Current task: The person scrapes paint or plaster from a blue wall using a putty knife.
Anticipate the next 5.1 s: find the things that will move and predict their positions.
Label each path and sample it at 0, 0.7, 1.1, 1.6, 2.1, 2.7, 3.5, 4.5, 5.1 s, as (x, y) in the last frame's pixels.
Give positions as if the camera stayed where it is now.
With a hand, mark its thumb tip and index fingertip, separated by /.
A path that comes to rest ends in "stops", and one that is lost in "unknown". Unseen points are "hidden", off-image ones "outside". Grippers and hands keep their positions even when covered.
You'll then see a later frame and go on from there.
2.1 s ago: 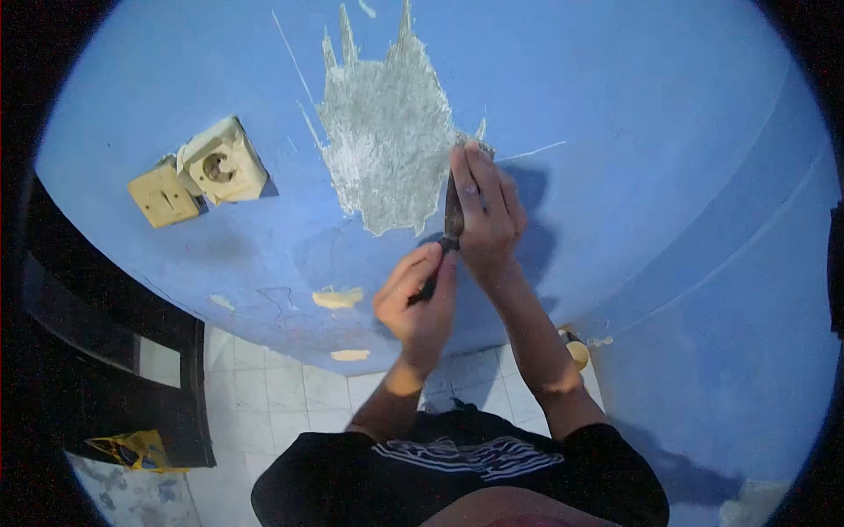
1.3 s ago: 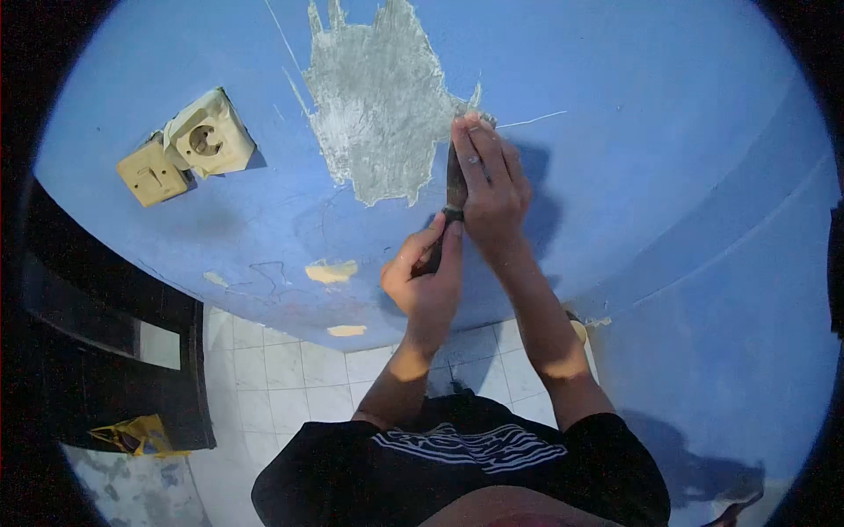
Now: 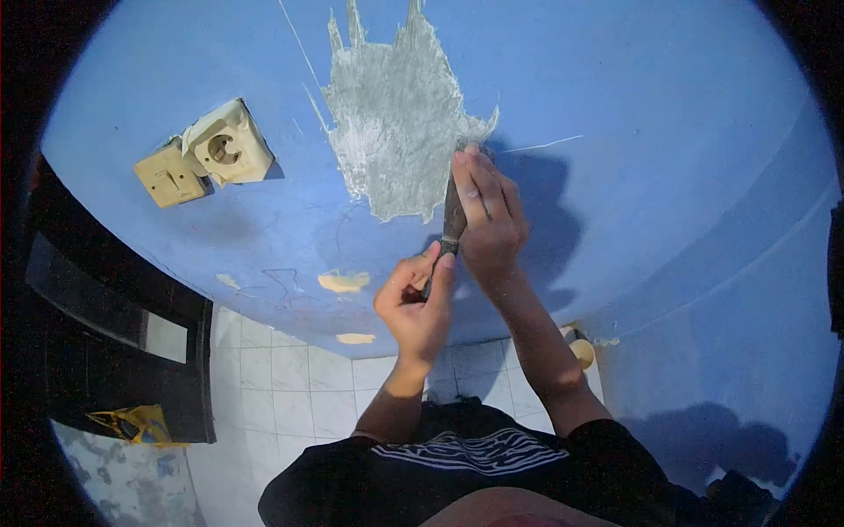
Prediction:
putty knife with black handle: (452, 224) (453, 226) (446, 221) (448, 198) (438, 216) (452, 216) (448, 206) (457, 230) (478, 215)
left hand: (447, 259)/(439, 245) (446, 257)/(438, 242) (437, 251)/(431, 237) (437, 230)/(434, 218) (432, 243)/(427, 230) (445, 248)/(439, 236) (438, 232)/(434, 221) (447, 252)/(444, 245) (466, 245)/(466, 236)
right hand: (464, 190)/(459, 153) (465, 181)/(459, 148) (461, 178)/(457, 141) (469, 160)/(466, 121) (458, 169)/(453, 131) (465, 170)/(456, 136) (476, 163)/(474, 130) (474, 182)/(473, 150) (492, 177)/(491, 144)

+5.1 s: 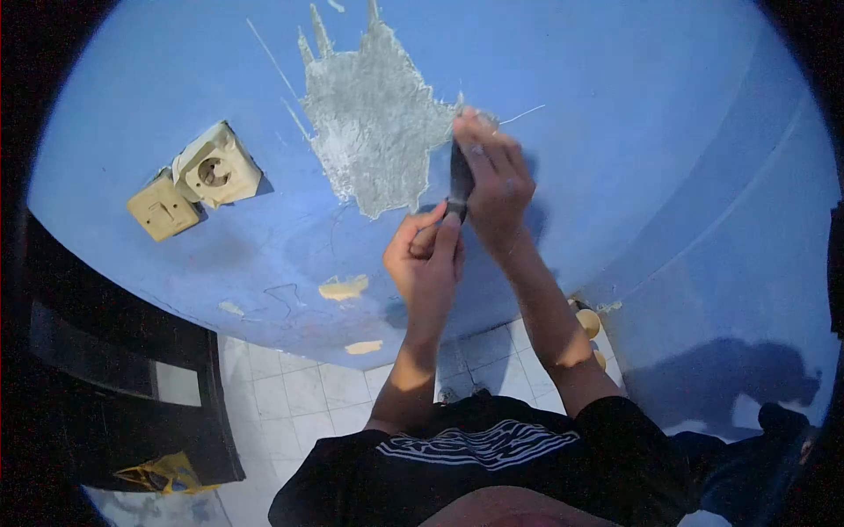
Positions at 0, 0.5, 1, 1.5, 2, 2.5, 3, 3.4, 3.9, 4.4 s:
right hand: (466, 156)/(459, 126) (462, 159)/(457, 132) (462, 150)/(457, 126) (458, 151)/(451, 123) (466, 146)/(454, 118) (466, 139)/(459, 109) (459, 148)/(453, 121) (466, 142)/(457, 113) (460, 146)/(456, 117) (453, 150)/(447, 122)

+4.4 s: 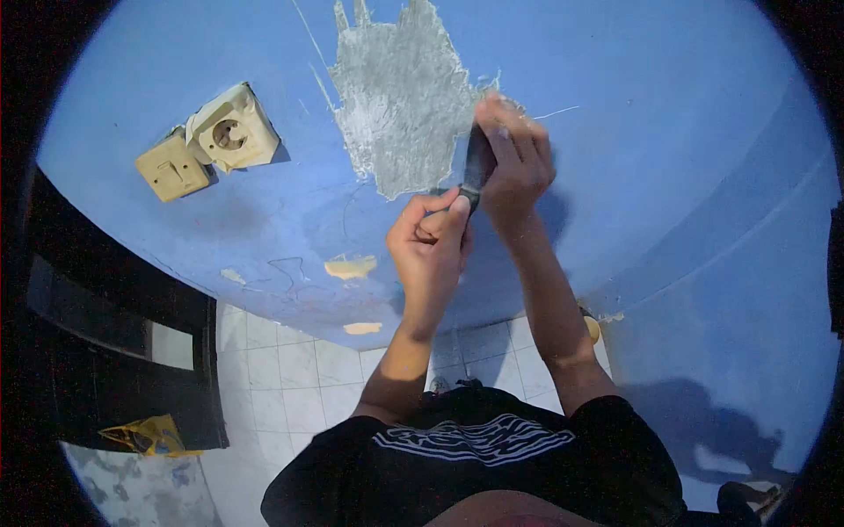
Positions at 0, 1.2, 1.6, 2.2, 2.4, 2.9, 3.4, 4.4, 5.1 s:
putty knife with black handle: (473, 179) (467, 189) (473, 181) (476, 188) (481, 178) (479, 187) (489, 167) stops
left hand: (461, 207)/(461, 203) (455, 208)/(456, 208) (460, 204)/(462, 205) (466, 209)/(467, 211) (468, 199)/(467, 199) (472, 207)/(471, 205) (474, 191)/(472, 191) stops
right hand: (482, 139)/(480, 109) (479, 133)/(473, 112) (487, 131)/(478, 106) (489, 137)/(480, 112) (495, 130)/(487, 101) (489, 141)/(484, 110) (498, 129)/(494, 96) (498, 120)/(497, 92) (500, 120)/(499, 93)

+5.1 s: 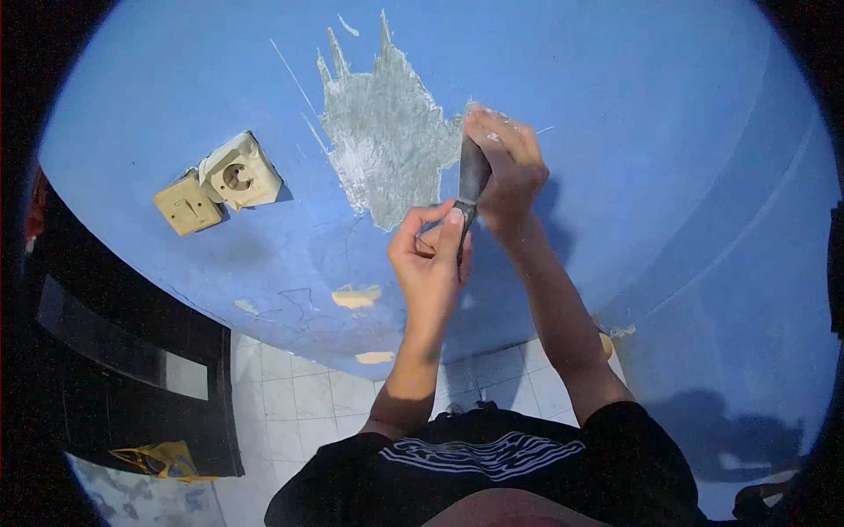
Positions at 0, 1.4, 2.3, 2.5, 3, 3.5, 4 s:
putty knife with black handle: (468, 194) (462, 200) (462, 196) (455, 203) (456, 206) (465, 188) (453, 205)

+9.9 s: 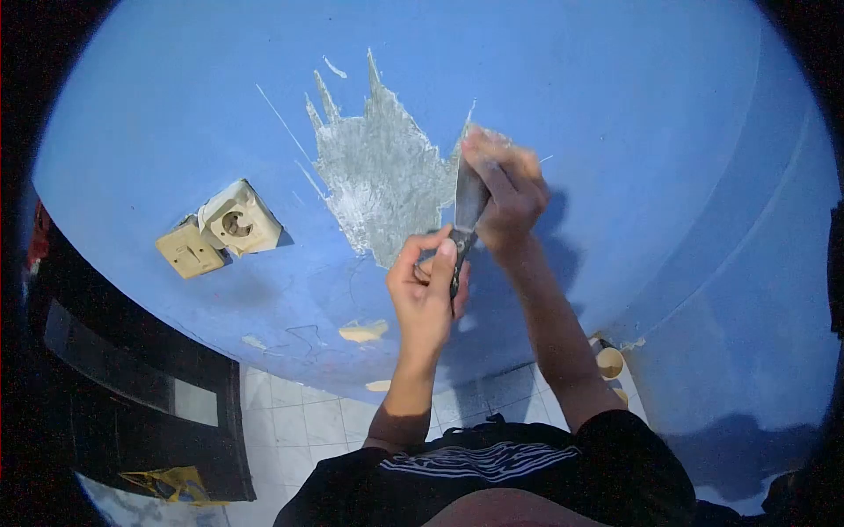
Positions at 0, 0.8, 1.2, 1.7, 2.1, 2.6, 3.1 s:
putty knife with black handle: (466, 223) (467, 220) (468, 218) (468, 217) (471, 212) (465, 219) (477, 202)
left hand: (449, 249)/(450, 241) (450, 244)/(453, 238) (452, 245)/(456, 237) (453, 234)/(456, 227) (455, 230)/(460, 222) (453, 232)/(458, 225) (458, 222)/(464, 218)
right hand: (465, 173)/(465, 156) (470, 168)/(466, 150) (469, 163)/(468, 150) (474, 156)/(468, 141) (480, 151)/(473, 132) (478, 149)/(473, 132) (483, 141)/(476, 122)

